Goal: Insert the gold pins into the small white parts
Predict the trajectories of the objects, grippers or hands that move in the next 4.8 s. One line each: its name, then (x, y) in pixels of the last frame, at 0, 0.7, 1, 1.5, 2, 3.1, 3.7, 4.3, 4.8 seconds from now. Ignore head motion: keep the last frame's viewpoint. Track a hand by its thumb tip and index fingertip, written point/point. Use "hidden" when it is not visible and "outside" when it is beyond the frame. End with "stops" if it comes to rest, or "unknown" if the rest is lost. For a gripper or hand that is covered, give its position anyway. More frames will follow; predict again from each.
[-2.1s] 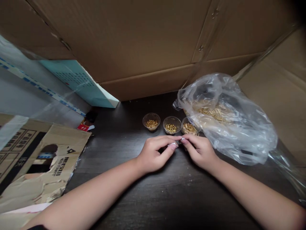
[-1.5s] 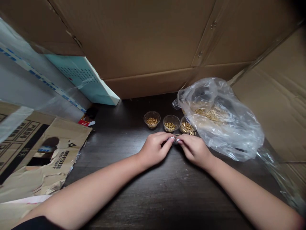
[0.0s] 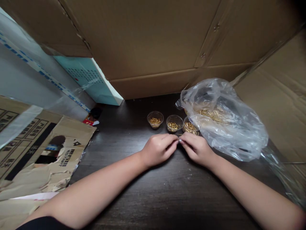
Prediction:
right hand: (181, 142)/(177, 144) (185, 139)/(181, 141) (182, 142)/(179, 144) (181, 142)/(179, 145) (182, 142)/(183, 148) (181, 141)/(184, 150) (181, 141)/(187, 149) (180, 140)/(186, 148) (184, 144)/(184, 150)

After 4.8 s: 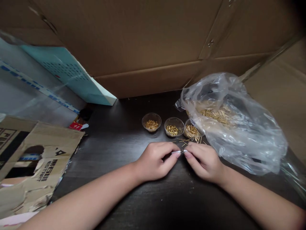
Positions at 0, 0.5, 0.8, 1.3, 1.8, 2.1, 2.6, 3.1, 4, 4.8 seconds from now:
small white part: (185, 151) (185, 152) (185, 153) (185, 153) (184, 155) (183, 157) (183, 156) (184, 156) (185, 151) (178, 147)
left hand: (179, 155)/(180, 156) (180, 155)/(182, 155) (180, 155)/(182, 155) (181, 155)/(182, 155) (180, 157)/(180, 158) (177, 158)/(179, 161) (175, 158)/(178, 159) (179, 156)/(180, 158) (177, 154)/(184, 149) (148, 110)/(154, 115)
right hand: (186, 154)/(185, 161) (186, 155)/(187, 161) (186, 155)/(187, 162) (186, 156)/(187, 163) (187, 157)/(185, 162) (190, 156)/(187, 161) (183, 158)/(191, 167) (184, 156)/(191, 165) (185, 152)/(185, 159) (179, 149)/(176, 154)

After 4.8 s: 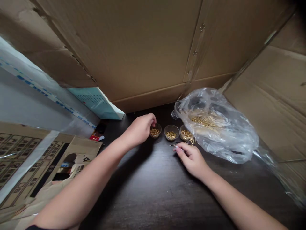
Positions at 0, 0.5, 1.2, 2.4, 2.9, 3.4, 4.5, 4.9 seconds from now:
small white part: (176, 147) (177, 148) (185, 144) (179, 147) (189, 143) (187, 147) (184, 148) (183, 149)
small white part: hidden hidden (162, 141) hidden hidden (176, 152) (179, 153) (179, 154)
gold pin: hidden hidden (182, 142) hidden hidden (181, 151) (180, 151) hidden
left hand: (152, 121)/(156, 124) (154, 131)/(155, 133) (179, 136)/(176, 140) (179, 156)/(177, 154) (172, 152)/(177, 145) (179, 151)/(177, 154) (178, 152)/(178, 155) (180, 154)/(180, 162)
right hand: (176, 148)/(175, 153) (176, 148)/(175, 153) (184, 143)/(180, 151) (177, 146)/(179, 156) (184, 141)/(184, 149) (183, 148)/(183, 152) (182, 148)/(182, 152) (181, 151)/(182, 156)

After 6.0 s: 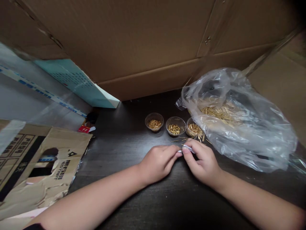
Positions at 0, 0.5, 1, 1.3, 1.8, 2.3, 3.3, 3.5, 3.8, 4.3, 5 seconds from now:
small white part: (187, 148) (183, 148) (188, 151) (190, 154) (191, 155) (188, 155) (186, 156) (186, 157) (185, 160) (188, 157) (187, 158)
left hand: (180, 155)/(180, 158) (178, 155)/(177, 158) (182, 158)/(177, 165) (182, 158)/(176, 166) (183, 158)/(179, 165) (182, 158)/(178, 165) (179, 158)/(178, 163) (178, 161)/(178, 163) (176, 162)/(176, 163) (180, 160)/(177, 164) (177, 161)/(176, 163)
right hand: (184, 149)/(185, 154) (182, 150)/(182, 156) (185, 151)/(195, 161) (186, 153)/(195, 163) (187, 154)/(194, 163) (187, 156)/(194, 164) (187, 158)/(193, 166) (187, 158)/(192, 167) (188, 161)/(194, 169) (188, 158)/(193, 165) (188, 159)/(195, 167)

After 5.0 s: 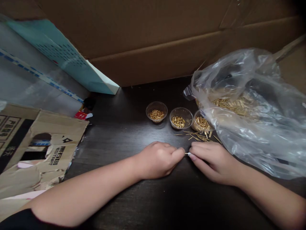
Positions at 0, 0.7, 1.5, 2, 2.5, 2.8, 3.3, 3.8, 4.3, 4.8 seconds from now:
small white part: (189, 154) (192, 148) (191, 149) (189, 152) (191, 150) (191, 151) (192, 152) (191, 153) (190, 154) (188, 156)
gold pin: (186, 153) (188, 147) hidden hidden (188, 150) (187, 152) (187, 151) (187, 153) (186, 154) hidden
left hand: (178, 156)/(177, 158) (184, 154)/(183, 156) (188, 156)/(181, 158) (186, 157)/(181, 159) (181, 151)/(182, 155) (184, 155)/(179, 161) (183, 155)/(178, 160) (183, 157)/(175, 163) (181, 157)/(175, 164) (176, 159)/(175, 165)
right hand: (191, 156)/(198, 165) (192, 149)/(193, 157) (191, 152)/(191, 158) (189, 154)/(188, 161) (191, 151)/(196, 160) (190, 151)/(195, 160) (190, 152)/(196, 161) (190, 155)/(195, 163) (189, 154)/(194, 163) (191, 158)/(197, 167)

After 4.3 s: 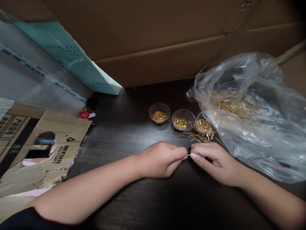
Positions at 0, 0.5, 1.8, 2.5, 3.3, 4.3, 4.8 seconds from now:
small white part: (193, 155) (191, 158) (193, 142) (200, 149) hidden hidden hidden
left hand: (184, 159)/(178, 164) (178, 160)/(177, 166) (181, 155)/(174, 161) (182, 152)/(187, 152) (181, 146)/(186, 146) (203, 153)/(202, 147) (206, 120)/(205, 119)
right hand: (192, 155)/(196, 164) (194, 160)/(199, 169) (200, 151)/(189, 146) (196, 158)/(191, 158) (264, 92)/(263, 89) (253, 94)/(250, 97) (255, 94)/(251, 96)

